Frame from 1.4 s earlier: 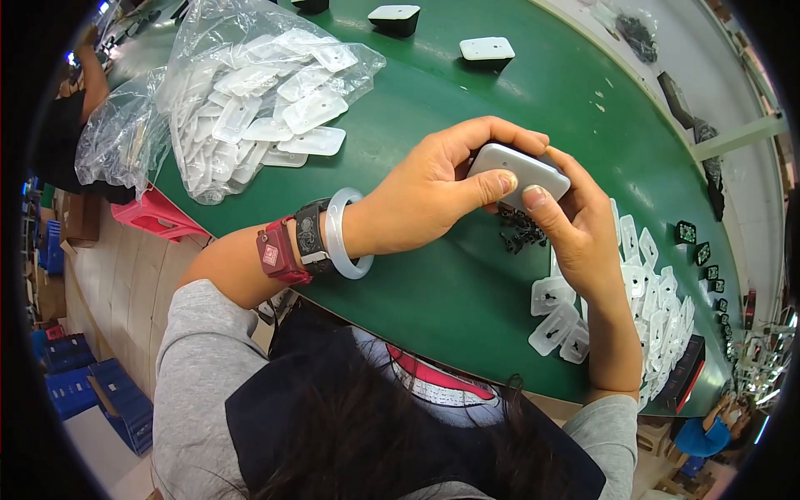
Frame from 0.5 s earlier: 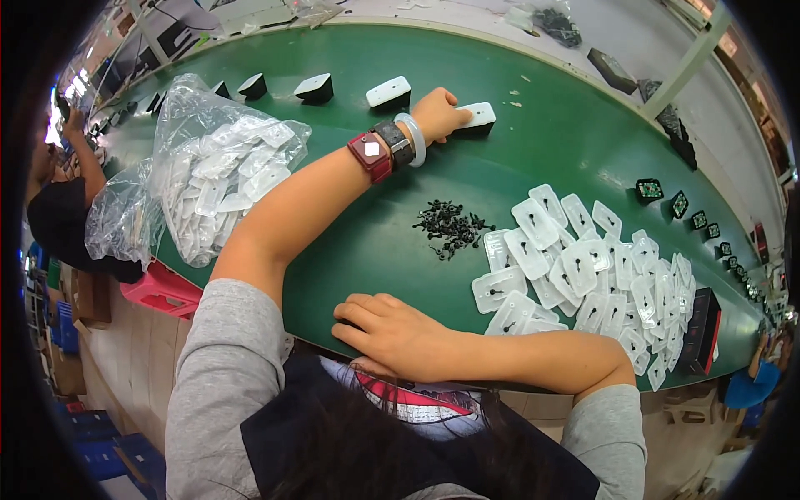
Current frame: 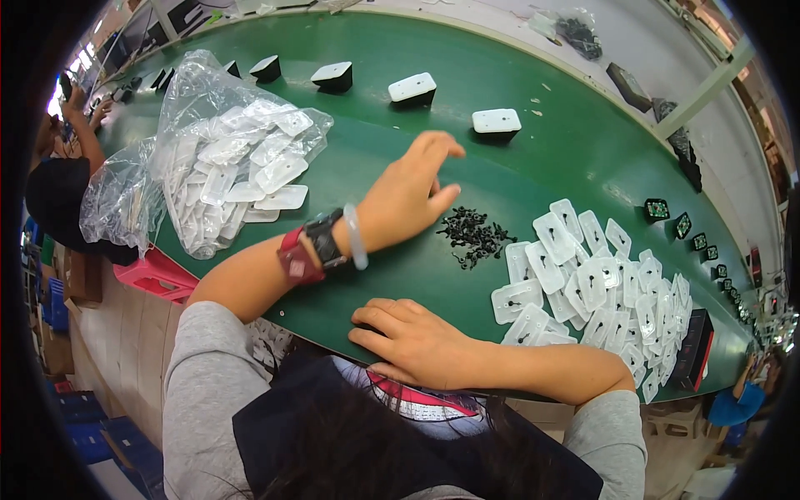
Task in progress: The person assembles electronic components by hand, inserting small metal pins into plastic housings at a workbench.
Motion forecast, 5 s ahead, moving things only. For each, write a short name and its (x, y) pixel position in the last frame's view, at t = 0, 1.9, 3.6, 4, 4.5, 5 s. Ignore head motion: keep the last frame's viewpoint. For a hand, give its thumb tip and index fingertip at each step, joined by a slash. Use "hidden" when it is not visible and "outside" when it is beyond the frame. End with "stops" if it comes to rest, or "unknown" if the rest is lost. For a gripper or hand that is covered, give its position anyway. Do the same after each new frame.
pile of small black pins: (474, 235) (474, 235) (473, 224) (487, 230) (476, 200) (471, 195)
left hand: (454, 188)/(461, 157) (446, 216)/(452, 207) (458, 216)/(479, 171) (485, 257)/(501, 218) (499, 265)/(512, 226) (495, 249)/(511, 218)

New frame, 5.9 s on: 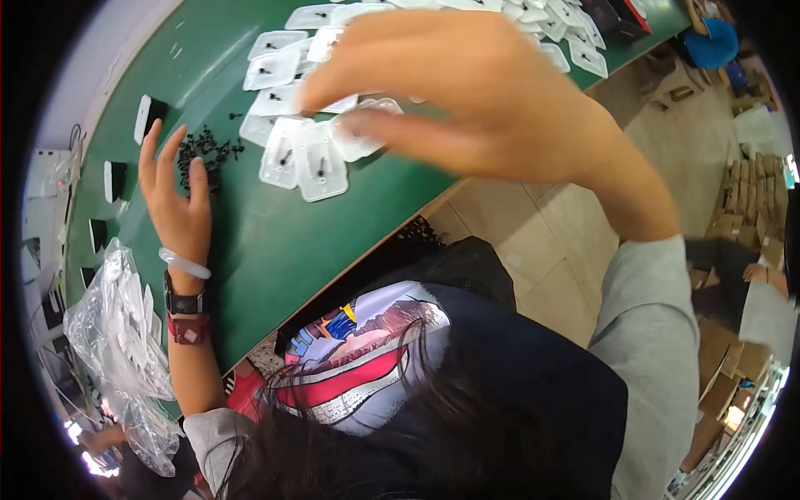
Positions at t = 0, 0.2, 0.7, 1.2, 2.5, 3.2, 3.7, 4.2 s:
left hand: (198, 162)/(188, 125) (183, 169)/(175, 135) (262, 321)/(266, 307) (230, 331)/(211, 324) (307, 94)/(300, 87) (212, 47)/(204, 47) (141, 110)/(141, 113) (177, 356)/(176, 332)
right hand: (371, 111)/(348, 103) (599, 115)/(595, 100) (562, 231)/(561, 236) (494, 263)/(503, 270) (425, 225)/(425, 226) (395, 209)/(393, 206) (389, 220)/(388, 215) (455, 230)/(453, 229)

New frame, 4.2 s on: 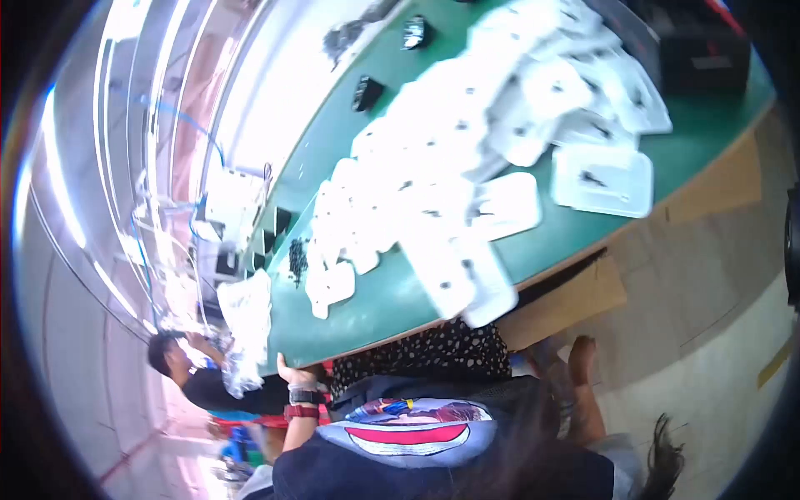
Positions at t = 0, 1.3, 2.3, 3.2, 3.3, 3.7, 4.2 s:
white plastic cover: (625, 418) (625, 418) (297, 313) (285, 291) (286, 292) (285, 294) hidden
small black pin: hidden hidden (301, 249) (286, 263) (282, 278) (289, 288) (292, 290)
left hand: (278, 347)/(287, 335) (320, 378)/(331, 375) (301, 328)/(295, 307) (281, 304)/(292, 290) (282, 305)/(293, 289) (284, 312)/(291, 291) unknown
right hand: (582, 364)/(583, 361) (289, 293)/(283, 293) (304, 250)/(296, 246) (286, 264)/(284, 260) (282, 278)/(280, 275) (289, 289)/(286, 286) (293, 292)/(289, 289)

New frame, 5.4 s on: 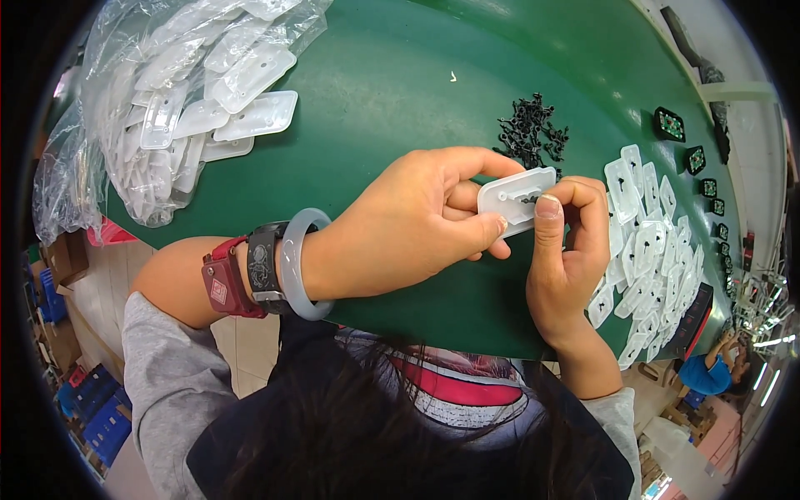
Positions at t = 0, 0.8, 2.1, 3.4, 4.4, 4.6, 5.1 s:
white plastic cover: (518, 201) (511, 200) (517, 219) (665, 242) (524, 204) stops
black housing with green circuit board: (669, 122) (669, 122) (669, 122) (652, 107) (496, 182) (494, 180) (527, 180)
left hand: (487, 231)/(508, 187) (488, 228)/(506, 187) (466, 229)/(495, 209) (629, 123)/(644, 89) (505, 238)/(540, 172) (510, 228)/(539, 170) (509, 223)/(549, 170)
right hand: (537, 202)/(542, 203) (528, 203)/(535, 200) (513, 235)/(523, 218) (598, 254)/(678, 254) (514, 234)/(564, 198) (513, 236)/(563, 196) (545, 238)/(558, 164)

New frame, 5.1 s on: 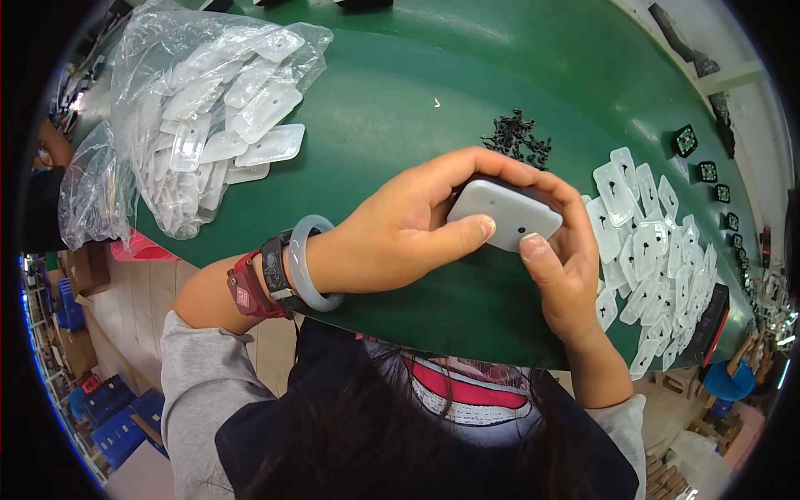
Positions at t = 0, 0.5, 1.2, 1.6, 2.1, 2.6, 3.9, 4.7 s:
white plastic cover: (505, 215) (501, 219) (504, 124) (492, 17) (487, 3) (487, 3) (528, 54) (518, 212)
black housing with green circuit board: (508, 190) (505, 198) (497, 112) (490, 35) (490, 20) (490, 20) (529, 67) (493, 194)
clear plastic bag of white covers: (202, 119) (202, 119) (202, 119) (202, 119) (202, 119) (188, 109) (122, 144) (122, 144)
left hand: (486, 229)/(522, 178) (482, 235)/(512, 175) (486, 137)/(501, 95) (483, 22)/(471, 16) outside (139, 63)/(137, 66) (497, 74)/(516, 32) (498, 251)/(527, 190)
right hand: (525, 242)/(536, 172) (515, 238)/(532, 178) (514, 229)/(551, 174) (520, 227)/(551, 176) (515, 236)/(529, 196) (492, 251)/(490, 225) (520, 237)/(544, 198) (511, 249)/(538, 188)

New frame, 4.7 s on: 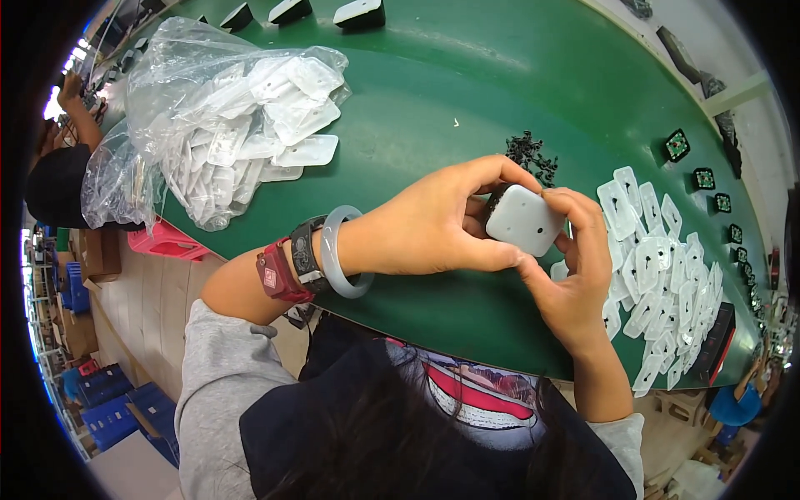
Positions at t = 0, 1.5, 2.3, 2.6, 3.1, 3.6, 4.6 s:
white plastic cover: (525, 220) (498, 40) (488, 33) (479, 28) stops
black housing with green circuit board: (502, 203) (495, 58) (487, 50) (478, 45) stops
clear plastic bag of white covers: (225, 122) (225, 122) (225, 122) (225, 122) (225, 122) (225, 122) (207, 119)
white plastic cover: (306, 151) (306, 151) (306, 151) (306, 151) (313, 149) (461, 165) (450, 185)
left hand: (506, 253)/(533, 200) (487, 39)/(486, 32) (480, 26)/(462, 14) (450, 17)/outside (309, 171)/(327, 134) (436, 169)/(439, 157) (249, 51)/(223, 35)
right hand: (519, 256)/(543, 199) (525, 238)/(555, 182) (581, 210)/(583, 192) (560, 225)/(557, 218) (550, 227)/(545, 219) (537, 233)/(535, 223) (536, 238)/(538, 232)

